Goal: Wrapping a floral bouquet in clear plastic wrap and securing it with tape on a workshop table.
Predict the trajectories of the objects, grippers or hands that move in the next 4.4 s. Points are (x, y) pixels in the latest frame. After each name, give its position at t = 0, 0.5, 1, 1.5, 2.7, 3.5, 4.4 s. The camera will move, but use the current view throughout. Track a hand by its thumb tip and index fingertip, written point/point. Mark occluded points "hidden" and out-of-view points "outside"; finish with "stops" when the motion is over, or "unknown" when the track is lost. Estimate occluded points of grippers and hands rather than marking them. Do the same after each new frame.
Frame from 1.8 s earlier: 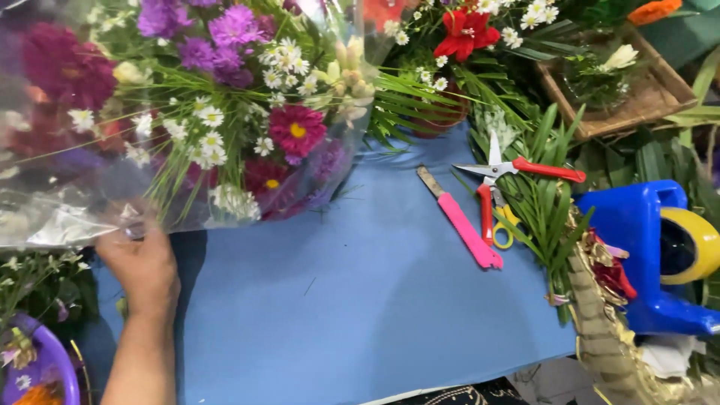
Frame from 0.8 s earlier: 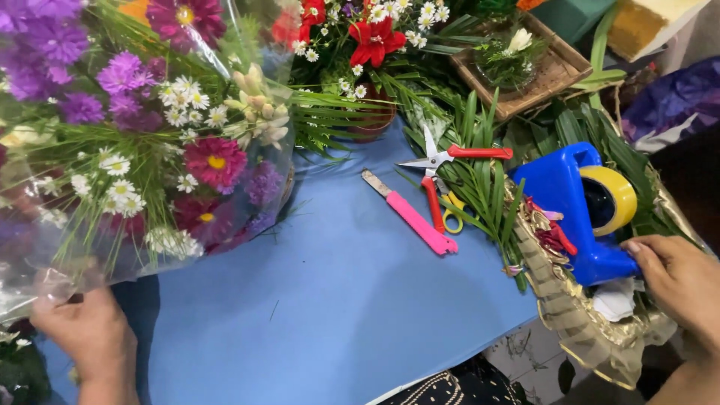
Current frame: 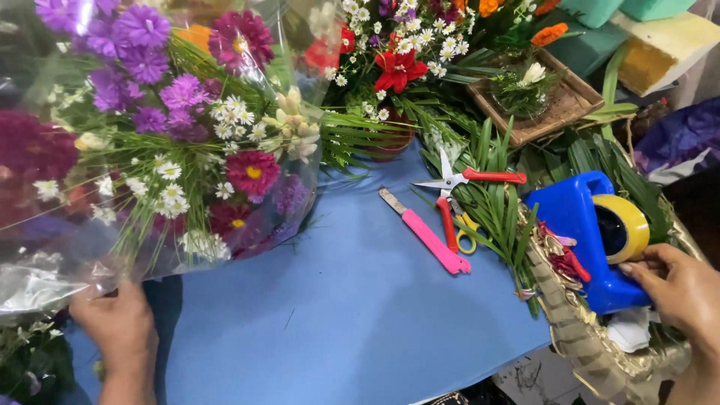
right hand: (622, 266)/(633, 257) (623, 266)/(632, 271) (625, 267)/(650, 249) (618, 263)/(632, 270) (615, 262)/(648, 209) (620, 271)/(630, 246) (637, 261)/(642, 262)

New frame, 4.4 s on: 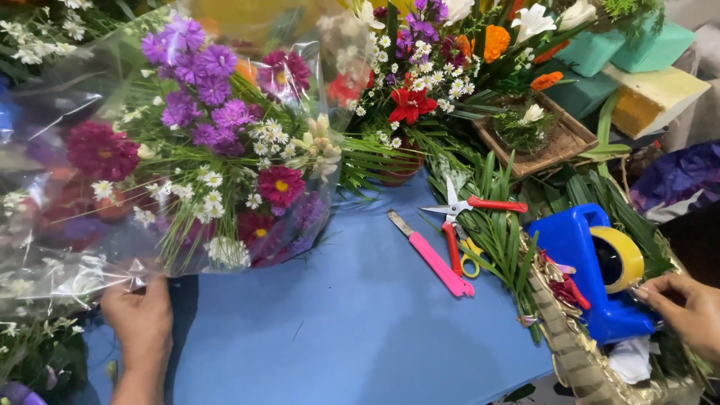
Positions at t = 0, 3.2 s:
right hand: (636, 292)/(641, 293) (656, 315)/(666, 338)

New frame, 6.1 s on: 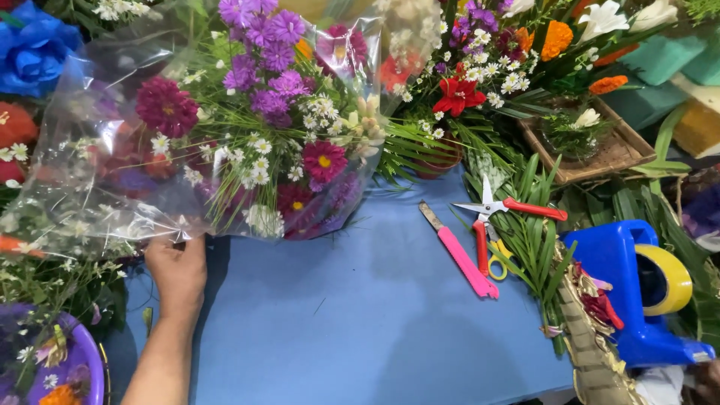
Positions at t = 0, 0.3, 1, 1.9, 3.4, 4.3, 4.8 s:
strip of clear tape: hidden hidden (223, 246) (215, 236) (234, 234) (232, 235) hidden
left hand: (197, 230)/(196, 223) (198, 227)/(199, 223) (196, 226)/(194, 220) (204, 220)/(195, 210) (204, 230)/(200, 222) (202, 227)/(199, 218) (206, 235)/(204, 249)

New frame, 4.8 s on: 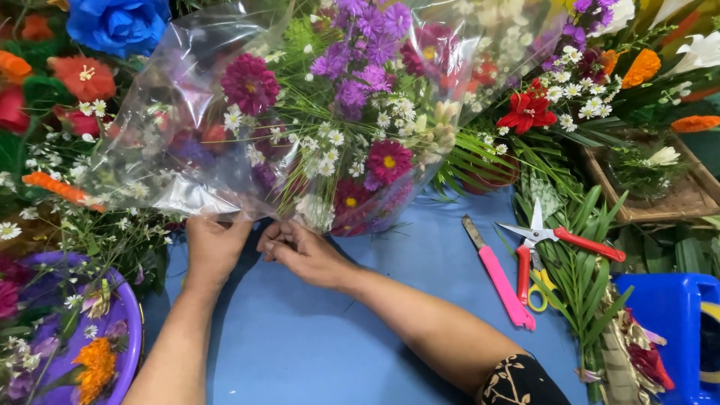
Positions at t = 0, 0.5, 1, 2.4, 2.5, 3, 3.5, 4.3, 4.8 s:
left hand: (251, 214)/(247, 228) (253, 208)/(241, 232) (257, 209)/(243, 238) (247, 211)/(244, 202) (243, 213)/(240, 207) (242, 214)/(240, 216) (245, 203)/(236, 186) (250, 204)/(237, 187) (244, 201)/(230, 182)
right hand: (267, 244)/(260, 239) (267, 244)/(256, 246) (283, 229)/(257, 244) (265, 246)/(260, 251) (267, 247)/(261, 249) (267, 254)/(267, 250) stops

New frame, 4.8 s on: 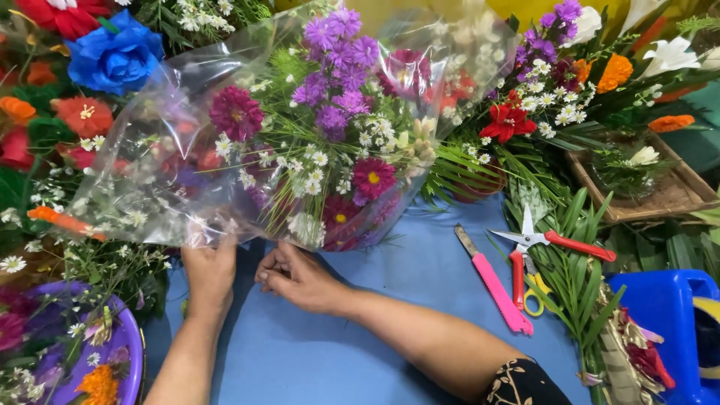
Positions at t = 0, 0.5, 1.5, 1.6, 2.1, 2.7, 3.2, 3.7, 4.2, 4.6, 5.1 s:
left hand: (238, 223)/(224, 206) (244, 222)/(234, 208) (200, 221)/(191, 219) (201, 220)/(187, 219) (203, 221)/(195, 218) (206, 213)/(189, 211) (198, 210)/(187, 213) (195, 212)/(188, 222) (197, 214)/(187, 225) (187, 224)/(187, 215) (174, 214)/(164, 214)
right hand: (262, 276)/(267, 267) (260, 278)/(265, 268) (260, 284)/(245, 246) (258, 286)/(242, 244) (228, 273)/(231, 257) (216, 241)/(200, 190) (232, 253)/(211, 215) (234, 258)/(218, 223) (228, 269)/(207, 237) (224, 269)/(212, 223) (230, 267)/(215, 226)

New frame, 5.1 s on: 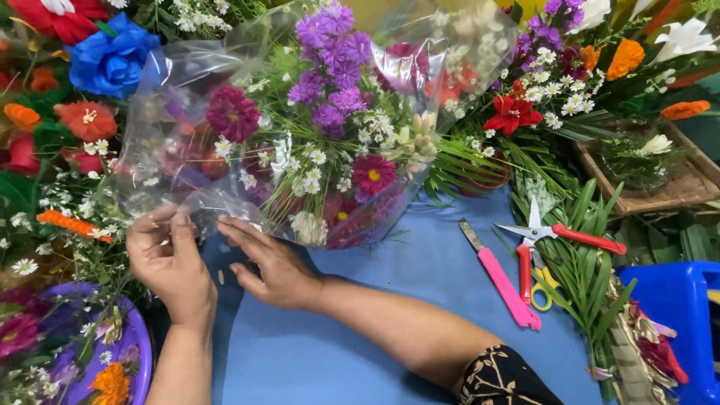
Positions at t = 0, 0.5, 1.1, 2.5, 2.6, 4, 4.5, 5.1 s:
left hand: (177, 215)/(167, 215) (181, 185)/(141, 169) (157, 173)/(143, 176) (199, 216)/(185, 180) (201, 215)/(191, 195) (212, 207)/(206, 191) (192, 203)/(195, 192) (191, 202)/(188, 193)

